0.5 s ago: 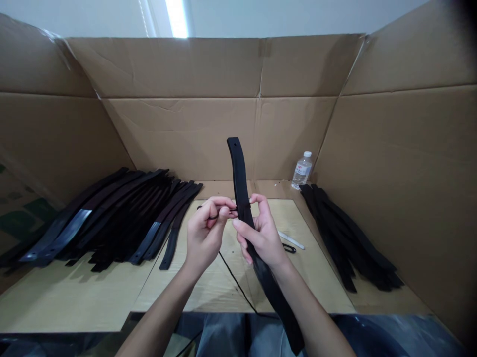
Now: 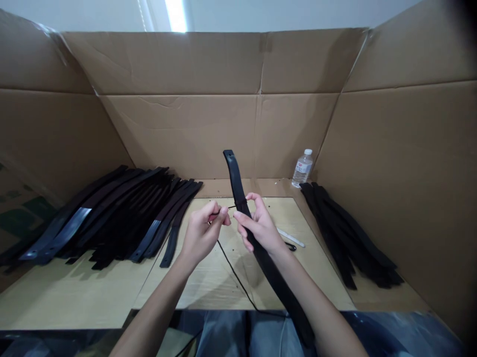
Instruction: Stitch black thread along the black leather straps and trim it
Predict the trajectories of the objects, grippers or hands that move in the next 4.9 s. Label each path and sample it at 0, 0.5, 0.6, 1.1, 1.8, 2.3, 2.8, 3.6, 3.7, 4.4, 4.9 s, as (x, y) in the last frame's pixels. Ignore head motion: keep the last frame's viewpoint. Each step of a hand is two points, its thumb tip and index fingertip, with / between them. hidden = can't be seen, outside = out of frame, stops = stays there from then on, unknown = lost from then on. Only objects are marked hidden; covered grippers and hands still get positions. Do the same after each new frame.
curved black leather strap: (257, 246) (255, 249) (256, 249) (242, 226) (228, 203) (221, 209) (225, 216) (224, 215) (223, 215) (221, 210) (221, 207)
black thread: (233, 271) (232, 268) (232, 271) (233, 269) (228, 259) (226, 264) (227, 263) (224, 264) stops
left hand: (228, 210)/(220, 224) (225, 212)/(222, 225) (226, 213)/(222, 227) (230, 212)/(223, 224) (210, 193)/(214, 204) (206, 200)/(211, 209) (208, 202)/(213, 209) (203, 203)/(208, 213) (204, 202)/(208, 215) (201, 201)/(207, 213) (198, 200)/(199, 213)
right hand: (237, 214)/(244, 205) (229, 219)/(234, 210) (228, 221)/(230, 218) (233, 221)/(231, 223) (240, 225)/(239, 226) (236, 223)/(236, 224) (239, 231)/(242, 232) (242, 227)/(245, 226) (242, 227)/(245, 225) (247, 224)/(248, 223) (244, 219)/(251, 224)

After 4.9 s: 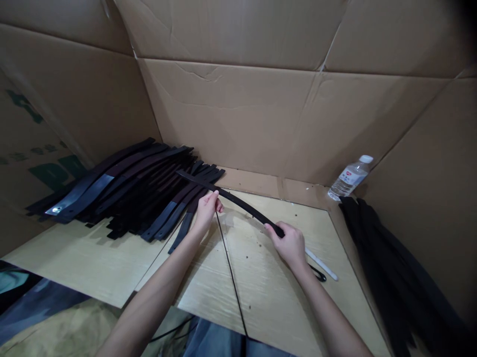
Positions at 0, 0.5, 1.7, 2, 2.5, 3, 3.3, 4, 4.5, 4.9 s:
black thread: (231, 272) (232, 274) (233, 274) (232, 274) (236, 275) (237, 277) (238, 277) (239, 277) (242, 275) (242, 272)
left hand: (219, 192)/(217, 205) (217, 191)/(213, 204) (221, 195)/(217, 208) (221, 198)/(219, 210) (224, 196)/(220, 211) (224, 197)/(221, 210) (225, 200)/(223, 210) (224, 194)/(221, 208) (222, 194)/(223, 209) (225, 195)/(220, 210)
right hand: (267, 225)/(273, 232) (268, 226)/(277, 228) (270, 224)/(277, 218) (274, 226)/(278, 224) (274, 229)/(275, 220) (270, 225)/(271, 221) (270, 225)/(271, 223) (268, 227)/(275, 230) (267, 227)/(271, 223) (269, 224)/(275, 219)

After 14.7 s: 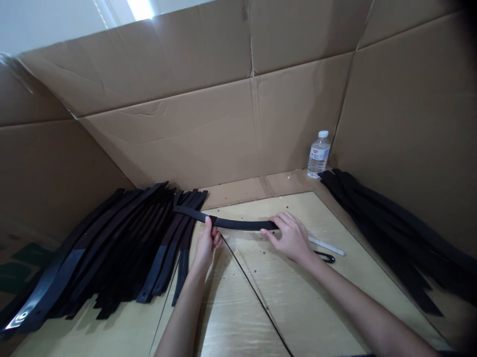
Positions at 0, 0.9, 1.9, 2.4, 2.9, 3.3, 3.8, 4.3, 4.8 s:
right hand: (264, 229)/(270, 223) (264, 229)/(270, 221) (267, 228)/(272, 223) (269, 229)/(274, 229) (268, 231)/(272, 233) (272, 230)/(274, 232) (267, 227)/(269, 220) (267, 225)/(269, 218) (271, 225)/(275, 225)

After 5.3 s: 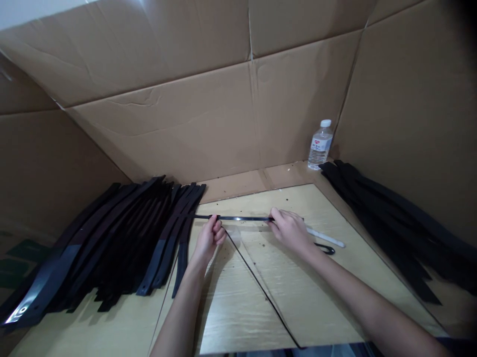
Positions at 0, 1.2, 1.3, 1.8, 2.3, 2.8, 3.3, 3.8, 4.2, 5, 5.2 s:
curved black leather strap: (236, 218) (242, 220) (242, 220) (246, 220) (241, 219) (241, 214) (243, 221) (238, 220) (238, 219) (228, 222) (229, 220)
left hand: (218, 214)/(213, 228) (222, 214)/(219, 231) (223, 215)/(219, 231) (227, 218)/(222, 230) (224, 219)/(220, 230) (225, 217)/(222, 232) (222, 214)/(220, 230) (214, 213)/(215, 229) stops
right hand: (271, 221)/(273, 222) (265, 222)/(267, 215) (266, 221)/(267, 215) (271, 221)/(274, 223) (266, 221)/(271, 213) (270, 219)/(269, 212) (271, 222)/(272, 223) (263, 223)/(265, 221) (264, 223)/(267, 218) (264, 226)/(267, 232) (264, 226)/(267, 229)

